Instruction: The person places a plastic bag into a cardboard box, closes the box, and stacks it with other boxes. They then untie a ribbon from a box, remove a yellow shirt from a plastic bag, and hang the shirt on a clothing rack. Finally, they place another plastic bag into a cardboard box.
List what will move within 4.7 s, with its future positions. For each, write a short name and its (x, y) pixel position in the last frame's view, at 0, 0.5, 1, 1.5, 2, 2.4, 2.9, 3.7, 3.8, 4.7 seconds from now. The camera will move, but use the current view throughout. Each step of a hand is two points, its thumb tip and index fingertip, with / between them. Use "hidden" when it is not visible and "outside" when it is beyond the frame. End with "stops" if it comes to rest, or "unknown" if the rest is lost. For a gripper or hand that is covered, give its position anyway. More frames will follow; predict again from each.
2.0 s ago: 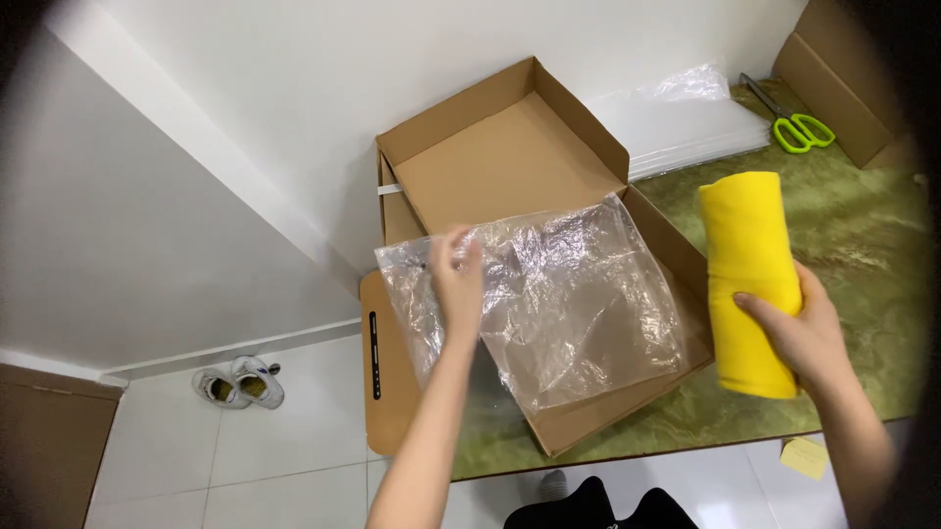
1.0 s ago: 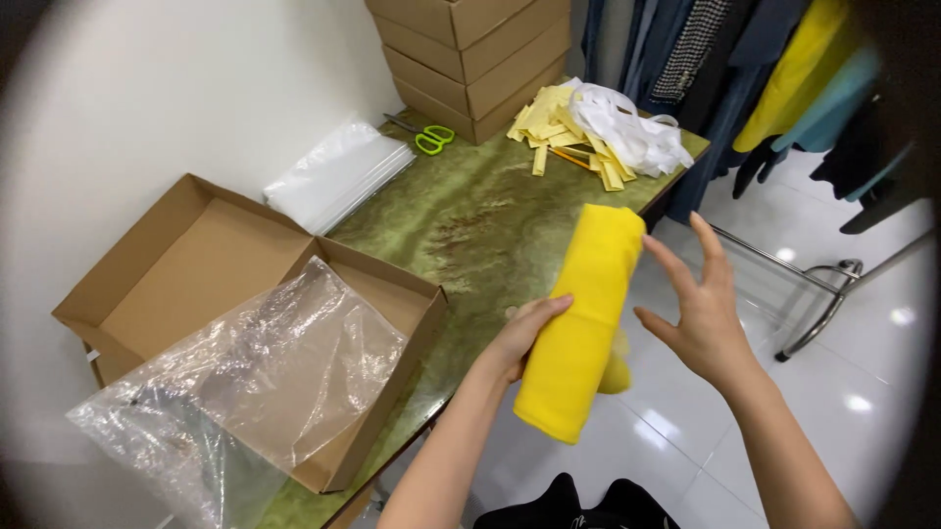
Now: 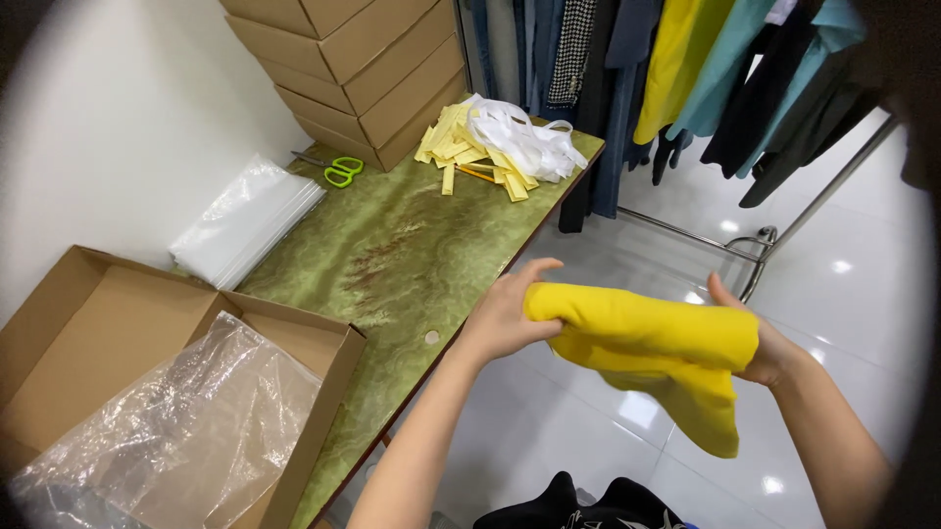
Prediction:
yellow polo shirt: (654, 345) (612, 322) (642, 340) (603, 367) (644, 314) (641, 342) (659, 324) (812, 153) (820, 123) outside
left hand: (553, 327)/(562, 273) (511, 264)/(537, 292) (612, 329)/(604, 281) (607, 279)/(616, 294) (616, 292)/(601, 267) (631, 280)/(638, 287) (636, 257)/(625, 271) (771, 50)/(795, 58) (760, 13)/(780, 20) outside
right hand: (714, 273)/(666, 315) (700, 289)/(697, 266) (696, 273)/(679, 273) (678, 278)/(680, 257) (692, 255)/(674, 240) (671, 291)/(680, 229) (679, 213)/(697, 200) (882, 112)/(892, 133) (910, 71)/outside outside

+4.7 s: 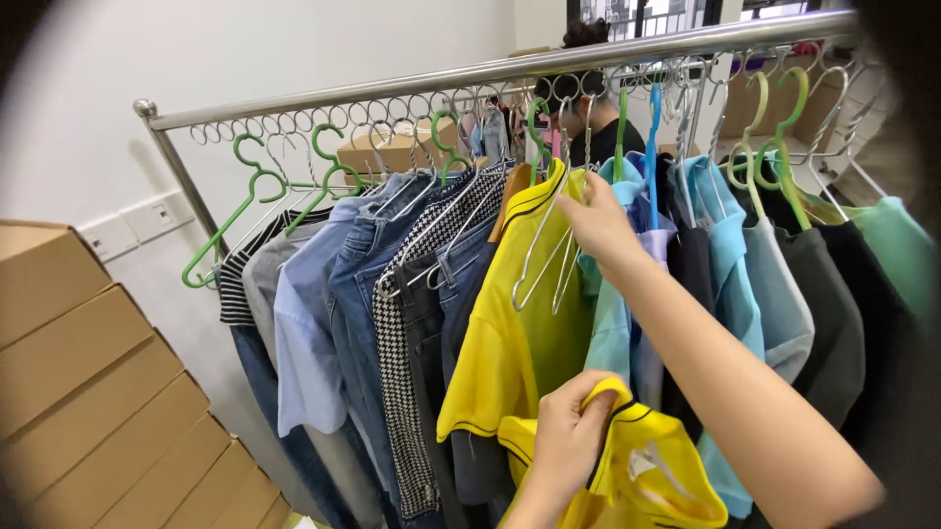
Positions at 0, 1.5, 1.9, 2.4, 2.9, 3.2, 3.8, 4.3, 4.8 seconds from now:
yellow polo shirt: (635, 473) (580, 484) outside outside outside outside outside outside outside
silver wire hanger: (572, 235) (632, 255) (670, 271) (610, 244) (710, 443) outside outside outside outside
left hand: (613, 394)/(625, 394) (576, 361)/(590, 366) (594, 398)/(604, 401) (567, 461)/(580, 469) (551, 436)/(562, 438) (584, 473)/(591, 494) outside (516, 502)/(530, 512) (526, 503)/(544, 504)
right hand: (561, 198)/(590, 174) (646, 186)/(647, 184) (705, 236)/(682, 223) (647, 226)/(667, 189) (724, 334)/(696, 334) outside outside outside outside

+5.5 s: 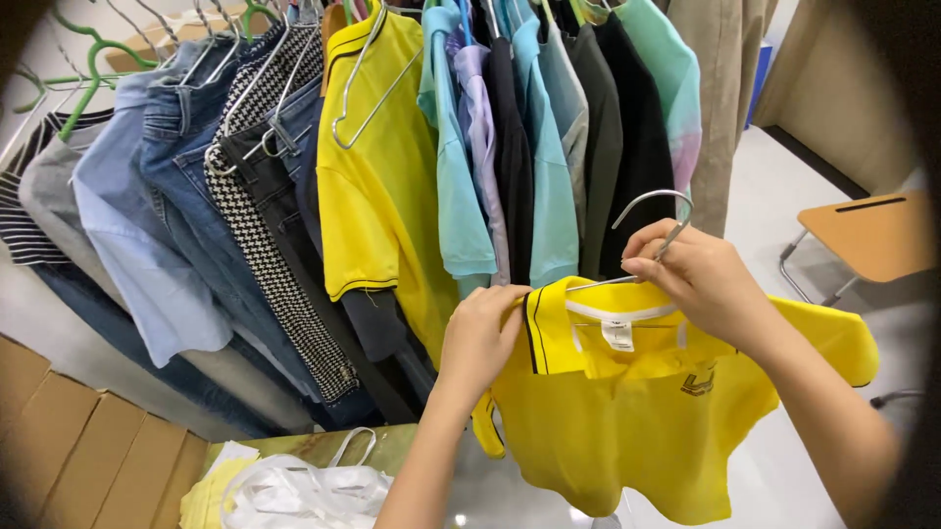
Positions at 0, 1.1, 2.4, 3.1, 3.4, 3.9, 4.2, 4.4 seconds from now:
yellow polo shirt: (647, 397) (589, 384) (445, 254) (426, 154) (435, 177) (416, 274) hidden hidden
silver wire hanger: (654, 291) (572, 280) outside outside outside hidden hidden hidden
left hand: (517, 309)/(532, 293) (486, 277)/(480, 270) (378, 231)/(386, 215) (425, 175)/(413, 151) (420, 220)/(409, 177) (350, 344)/(350, 340) outside outside
right hand: (632, 263)/(639, 279) (685, 328)/(690, 343) (426, 188)/(425, 145) (388, 97)/(387, 66) (399, 119)/(406, 83) (279, 343)/(262, 344) outside outside

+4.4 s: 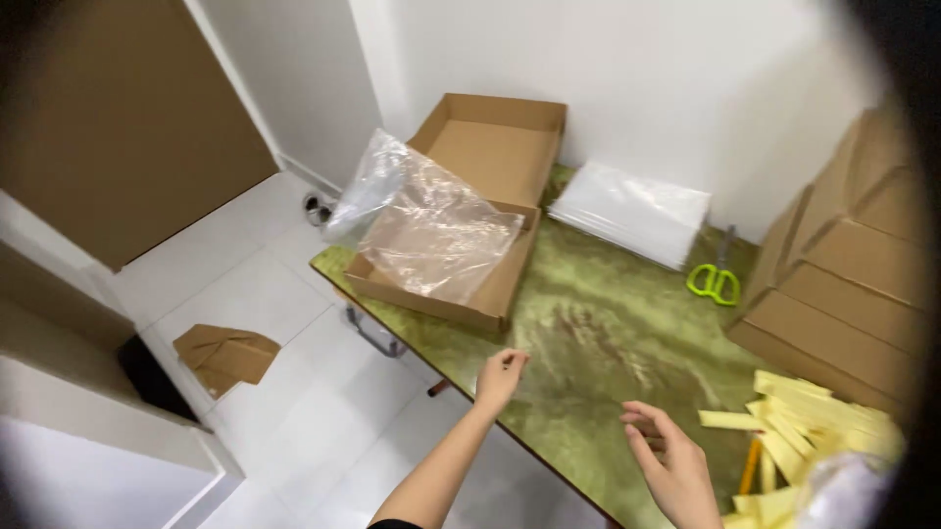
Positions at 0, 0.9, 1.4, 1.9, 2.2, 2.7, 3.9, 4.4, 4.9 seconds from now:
clear plastic zip bag: (421, 220) (421, 220) (429, 212) (460, 284) (474, 308) (478, 311) (437, 249) (429, 237) (427, 236)
left hand: (523, 352)/(532, 358) (384, 283)/(397, 282) (375, 243)/(385, 258) (349, 271)/(358, 275) (351, 335)/(355, 338) (381, 260)/(381, 250) (442, 166)/(447, 159) (472, 137)/(469, 145) (412, 95)/(413, 105)
right hand: (630, 428)/(625, 406) (481, 278)/(497, 291) (470, 237)/(473, 240) (539, 335)/(535, 349) (569, 371)/(564, 368) (574, 297)/(582, 309) (500, 170)/(490, 170) (491, 150)/(483, 159) (508, 205)/(509, 212)

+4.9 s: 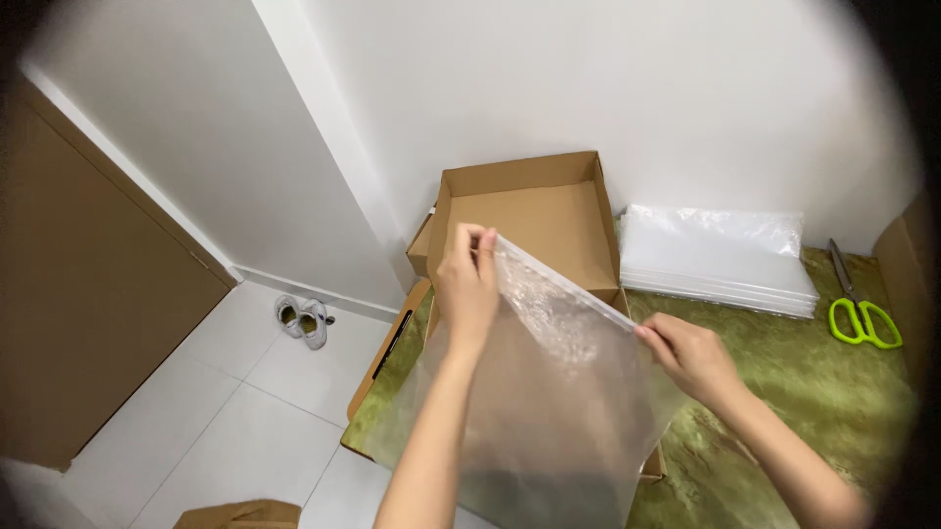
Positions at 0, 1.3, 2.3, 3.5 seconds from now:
clear plastic zip bag: (537, 404) (607, 429) (679, 481) outside
left hand: (492, 233)/(489, 243) (507, 399)/(499, 393) (516, 398)/(510, 409) (738, 504)/(737, 506)
right hand: (639, 331)/(639, 339) (726, 379)/(707, 391) (898, 465)/(870, 473) outside

